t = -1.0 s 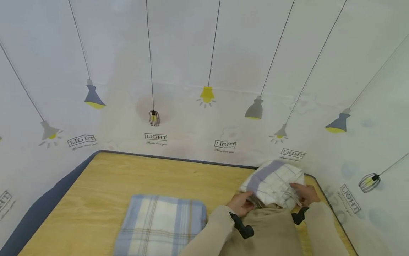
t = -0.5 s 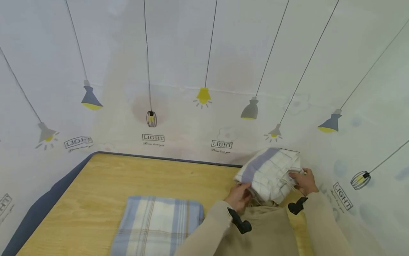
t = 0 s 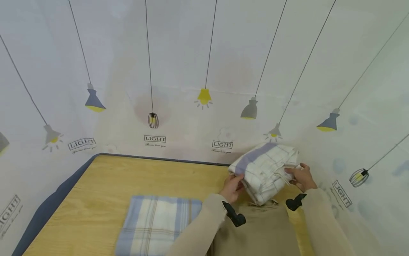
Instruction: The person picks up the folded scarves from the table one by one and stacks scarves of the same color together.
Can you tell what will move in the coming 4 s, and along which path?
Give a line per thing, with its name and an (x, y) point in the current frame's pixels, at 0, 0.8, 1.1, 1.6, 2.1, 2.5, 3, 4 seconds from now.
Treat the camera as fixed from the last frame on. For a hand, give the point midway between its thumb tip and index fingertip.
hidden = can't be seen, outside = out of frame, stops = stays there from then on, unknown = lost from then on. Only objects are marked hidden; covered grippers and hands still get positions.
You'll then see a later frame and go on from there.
folded white scarf with purple stripe: (265, 171) (256, 174) (253, 174) (244, 178) (236, 180) (230, 182) (220, 187) (197, 199)
left hand: (241, 171) (226, 166) (222, 166) (213, 166) (206, 169) (199, 170) (189, 173) (166, 184)
right hand: (288, 163) (273, 169) (271, 173) (261, 179) (255, 183) (251, 183) (244, 189) (235, 189)

